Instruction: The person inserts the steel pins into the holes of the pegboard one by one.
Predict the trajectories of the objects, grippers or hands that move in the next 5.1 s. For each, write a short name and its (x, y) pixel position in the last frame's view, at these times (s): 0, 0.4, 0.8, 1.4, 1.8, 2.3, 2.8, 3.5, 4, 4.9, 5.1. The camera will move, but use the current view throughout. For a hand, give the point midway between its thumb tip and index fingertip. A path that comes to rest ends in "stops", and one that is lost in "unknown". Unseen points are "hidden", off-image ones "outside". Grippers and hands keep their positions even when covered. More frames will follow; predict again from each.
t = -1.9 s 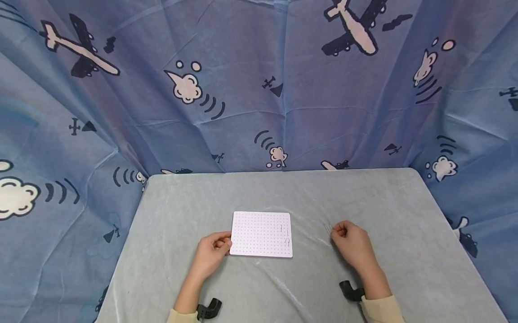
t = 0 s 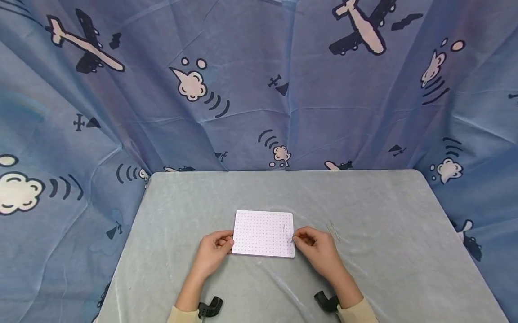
right hand: (302, 237) (300, 240) (299, 241) (311, 235) (334, 224) (345, 229) (343, 232) (342, 231) (342, 231) (337, 226) (337, 226)

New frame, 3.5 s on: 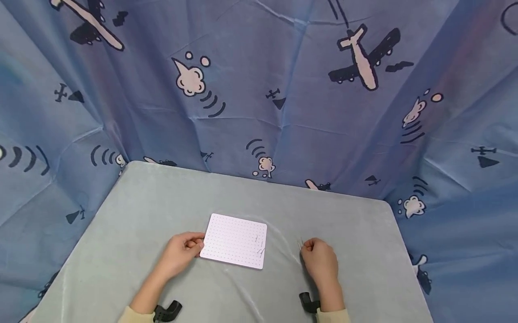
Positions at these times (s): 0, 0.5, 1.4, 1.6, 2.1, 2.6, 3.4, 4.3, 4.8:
steel pin: (302, 242) (304, 241) (302, 241) (302, 241) (284, 237) (271, 241) (266, 245) (265, 247) hidden
right hand: (315, 247) (315, 248) (312, 242) (312, 242) (292, 238) (280, 243) (276, 245) (274, 248) (297, 237)

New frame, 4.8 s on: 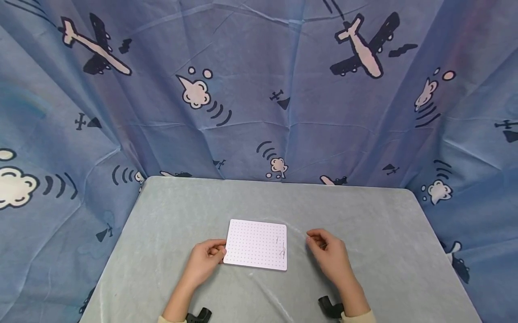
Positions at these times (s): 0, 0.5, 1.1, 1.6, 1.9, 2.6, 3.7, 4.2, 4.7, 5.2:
steel pin: hidden hidden hidden (324, 242) (324, 242) (327, 244) (296, 253) (281, 255) (278, 257) (277, 258)
right hand: (315, 236) (336, 236) (335, 243) (334, 244) (335, 244) (338, 245) (308, 250) (292, 256) (288, 260) (287, 260)

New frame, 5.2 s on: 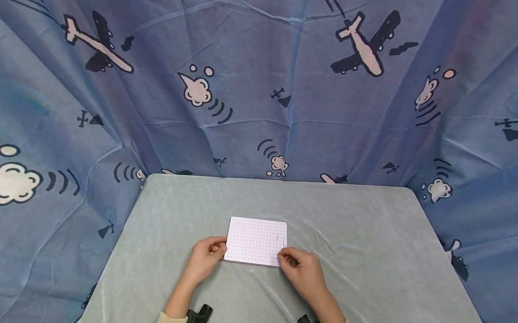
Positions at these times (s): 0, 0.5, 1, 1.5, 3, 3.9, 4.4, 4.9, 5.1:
steel pin: hidden hidden hidden hidden hidden (320, 241) (323, 236) (314, 238) (306, 242)
right hand: (288, 257) (288, 259) (288, 258) (291, 258) (331, 245) (334, 245) (332, 237) (323, 239) (315, 242)

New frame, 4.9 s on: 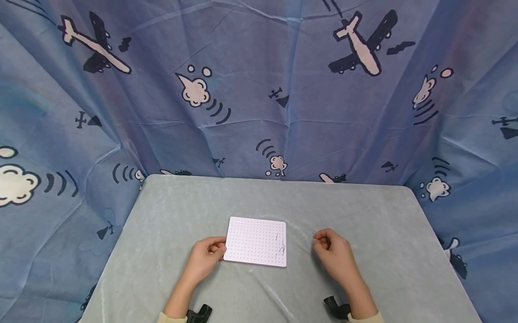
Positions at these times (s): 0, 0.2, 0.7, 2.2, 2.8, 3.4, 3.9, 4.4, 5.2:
steel pin: (313, 238) (305, 241) (289, 250) (282, 255) hidden hidden hidden hidden hidden
right hand: (322, 238) (314, 241) (299, 252) (293, 258) (296, 256) (316, 241) (330, 238) (330, 240) (328, 242)

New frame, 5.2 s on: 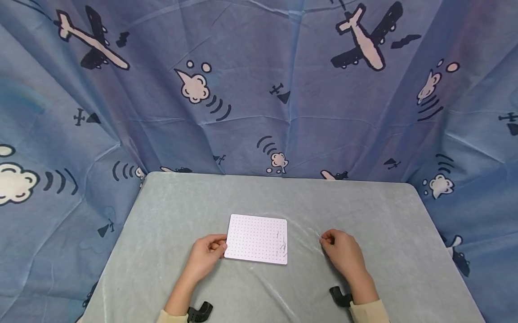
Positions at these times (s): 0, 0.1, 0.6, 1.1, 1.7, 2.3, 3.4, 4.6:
steel pin: (320, 237) (319, 237) (321, 237) (311, 242) (292, 256) (284, 259) stops
right hand: (330, 240) (330, 239) (331, 240) (321, 243) (301, 258) (293, 262) stops

